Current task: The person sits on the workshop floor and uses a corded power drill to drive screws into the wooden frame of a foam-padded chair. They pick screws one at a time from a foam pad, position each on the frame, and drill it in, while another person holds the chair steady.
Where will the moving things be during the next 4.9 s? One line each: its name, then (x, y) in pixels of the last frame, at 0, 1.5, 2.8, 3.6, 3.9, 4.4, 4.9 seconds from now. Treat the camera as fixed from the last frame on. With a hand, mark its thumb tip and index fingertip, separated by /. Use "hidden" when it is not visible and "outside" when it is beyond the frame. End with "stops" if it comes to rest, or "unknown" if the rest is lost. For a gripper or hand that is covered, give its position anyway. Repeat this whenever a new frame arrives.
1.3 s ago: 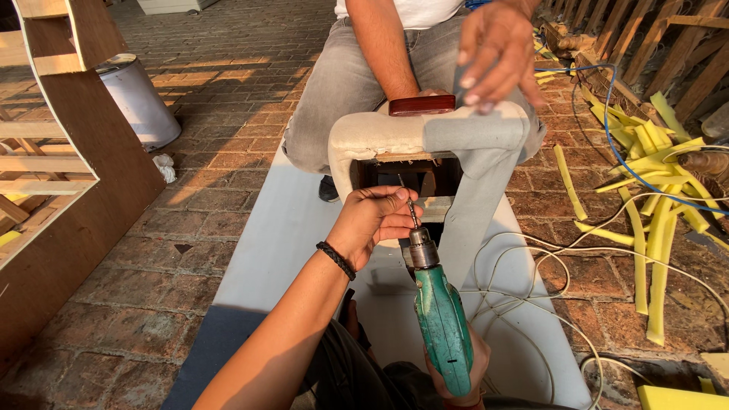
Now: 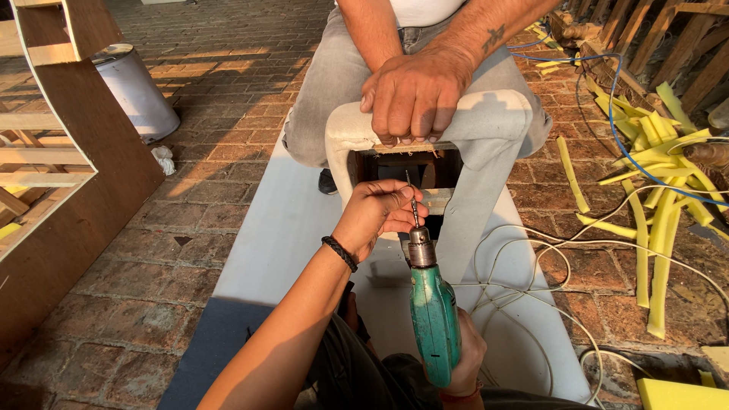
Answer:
green corded power drill: (433, 310) (447, 306) (430, 275) (434, 279) (435, 281) (430, 240) (420, 239)
black screw: (408, 179) (437, 182) (414, 148) (420, 147) (422, 147) hidden hidden
left hand: (409, 188)/(417, 198) (432, 144)/(421, 161) (513, 202)/(455, 150) (507, 204)/(454, 151) (496, 207)/(449, 151) (467, 295)/(448, 251) (441, 279)/(445, 262)
right hand: (429, 330)/(441, 305) (435, 327)/(450, 308) (415, 299)/(436, 277) (413, 296)/(434, 276) (418, 294)/(435, 278) (436, 278)/(443, 274) (433, 277)/(443, 257)

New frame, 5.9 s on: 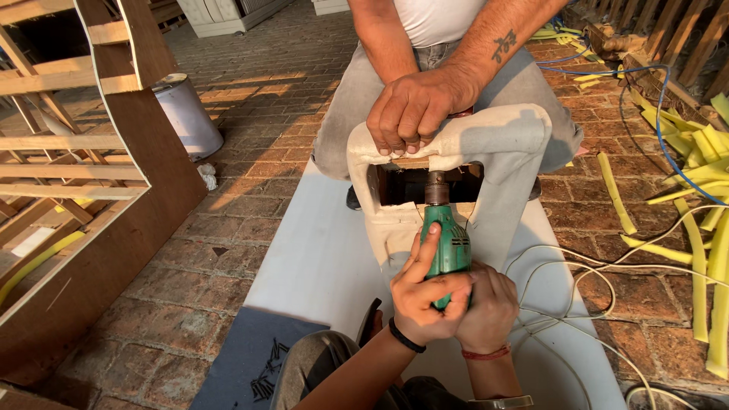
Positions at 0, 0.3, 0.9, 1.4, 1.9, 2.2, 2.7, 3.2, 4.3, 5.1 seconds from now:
green corded power drill: (444, 239) (445, 240) (447, 243) (446, 297) (473, 381) (477, 388) (490, 395) (456, 389) (456, 389) (453, 369)
black screw: hidden hidden hidden hidden hidden outside outside (487, 274) (469, 279) (446, 239)
left hand: (465, 286)/(471, 276) (463, 284)/(468, 273) (467, 285)/(473, 267) (472, 305)/(465, 282) (498, 392)/(494, 370) (500, 404)/(496, 380) outside/(503, 389) (477, 402)/(470, 378) (476, 393)/(470, 368) (466, 347)/(469, 335)
right hand: (456, 276)/(467, 261) (458, 281)/(473, 270) (459, 280)/(471, 261) (448, 333)/(465, 290) outside outside outside (492, 294)/(487, 282) (467, 292)/(464, 291) (493, 350)/(472, 323)

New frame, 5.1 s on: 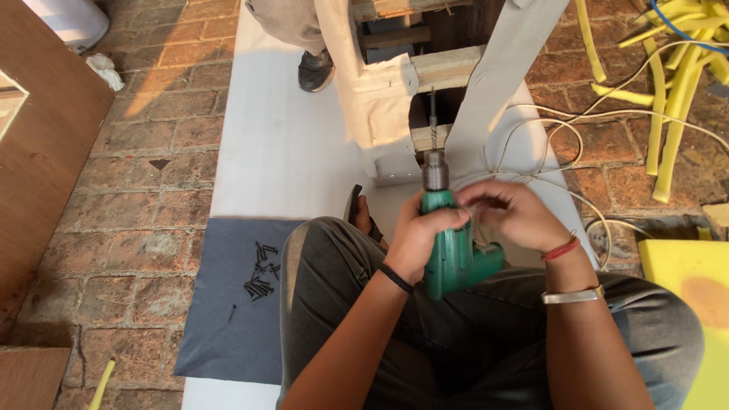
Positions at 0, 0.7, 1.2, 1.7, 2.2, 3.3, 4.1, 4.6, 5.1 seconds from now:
green corded power drill: (447, 237) (457, 184) (451, 158) (454, 152) (453, 149) (482, 97) (449, 188) (498, 229) (505, 236)
black screw: (433, 104) (410, 34) (430, 23) (424, 4) outside hidden hidden hidden hidden
left hand: (459, 215)/(460, 204) (448, 108)/(411, 78) (448, 59)/(428, 21) (448, 62)/(423, 15) (448, 59)/(426, 15) (478, 98)/(479, 63) (465, 144)/(461, 146) (521, 204)/(516, 190) (532, 215)/(524, 203)
right hand: (479, 214)/(458, 192) (464, 227)/(477, 182) (451, 204)/(467, 169) (462, 196)/(477, 160) (459, 195)/(474, 159) (467, 147)/(481, 140) (459, 227)/(471, 193) outside (728, 360)/outside

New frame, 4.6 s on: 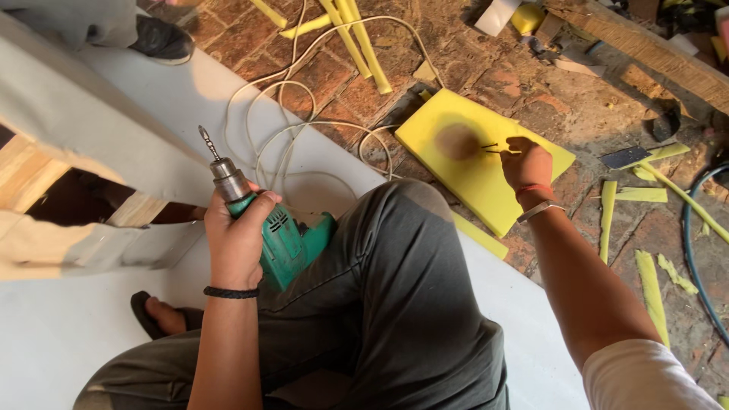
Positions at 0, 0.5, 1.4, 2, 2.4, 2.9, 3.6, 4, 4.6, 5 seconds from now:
green corded power drill: (271, 230) (282, 229) (251, 278) (250, 282) (224, 274) (174, 226) (158, 204) (161, 203) (184, 211) (192, 226)
black screw: (496, 151) (498, 158) (140, 190) (139, 195) (75, 189) outside outside hidden hidden hidden
left hand: (269, 196)/(255, 189) (288, 196)/(273, 191) (246, 249)/(233, 247) (244, 252)/(232, 250) (205, 235)/(195, 231) (119, 176)/(128, 181) (96, 150)/(104, 158) (105, 149)/(119, 156) (139, 167)/(151, 171) (136, 179)/(147, 184)
right hand: (500, 146)/(506, 134) (504, 160)/(505, 158) (172, 189)/(170, 189) (179, 196)/(177, 199) (200, 205)/(183, 195) (243, 255)/(192, 200) (216, 234)/(192, 195) (214, 229)/(196, 196) (237, 239)/(213, 203) (240, 243)/(220, 216)

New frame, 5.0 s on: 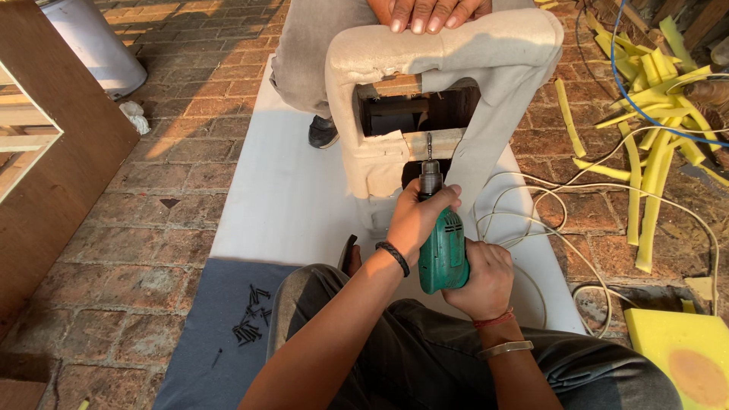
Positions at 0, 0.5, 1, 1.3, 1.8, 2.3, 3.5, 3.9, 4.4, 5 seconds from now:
green corded power drill: (441, 237) (402, 269) (407, 285) (409, 288) (408, 287) (408, 288) (406, 285) (421, 280) stops
black screw: hidden hidden hidden hidden hidden hidden hidden (448, 209) (433, 217) (427, 185)
left hand: (455, 189)/(450, 194) (403, 235)/(395, 238) (415, 252)/(404, 256) (418, 253)/(407, 258) (419, 254)/(408, 259) (418, 251)/(408, 256) (416, 250)/(405, 254) (435, 258)/(421, 259) (434, 262)/(426, 256) (442, 240)/(429, 244)
right hand: (447, 273)/(459, 246) (471, 286)/(483, 278) (458, 334)/(458, 335) (441, 331)/(457, 320) (444, 331)/(448, 325) (419, 313)/(416, 306) (481, 264)/(483, 263) (451, 221)/(447, 200) (434, 226)/(427, 207) (456, 281)/(443, 253)

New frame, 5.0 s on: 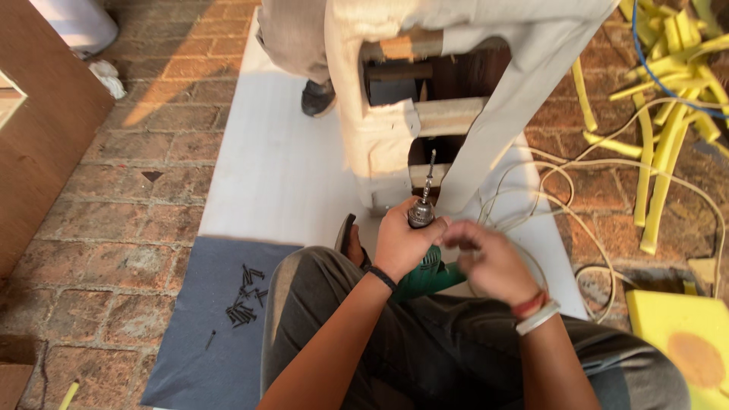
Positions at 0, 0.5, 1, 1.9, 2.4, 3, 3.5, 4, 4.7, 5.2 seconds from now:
green corded power drill: (426, 260) (436, 231) (447, 212) (470, 204) (474, 202) (465, 198) (459, 196) (472, 205) (439, 242) (442, 243)
black screw: (433, 161) (444, 98) (431, 66) hidden hidden hidden hidden hidden hidden hidden
left hand: (447, 220)/(433, 224) (461, 153)/(441, 144) (428, 81)/(447, 89) (448, 67)/(449, 83) (457, 76)/(449, 91) (450, 73)/(444, 77) (450, 71)/(440, 76) (437, 84)/(443, 85) (465, 182)/(457, 194) (469, 183)/(463, 195)
right hand: (459, 261)/(446, 233) (435, 266)/(450, 241) (446, 255)/(466, 219) (464, 248)/(484, 217) (471, 250)/(490, 213) (463, 247)/(484, 210) (460, 242)/(480, 206) (468, 249)/(486, 217) (428, 263)/(457, 236) (431, 262)/(460, 238)

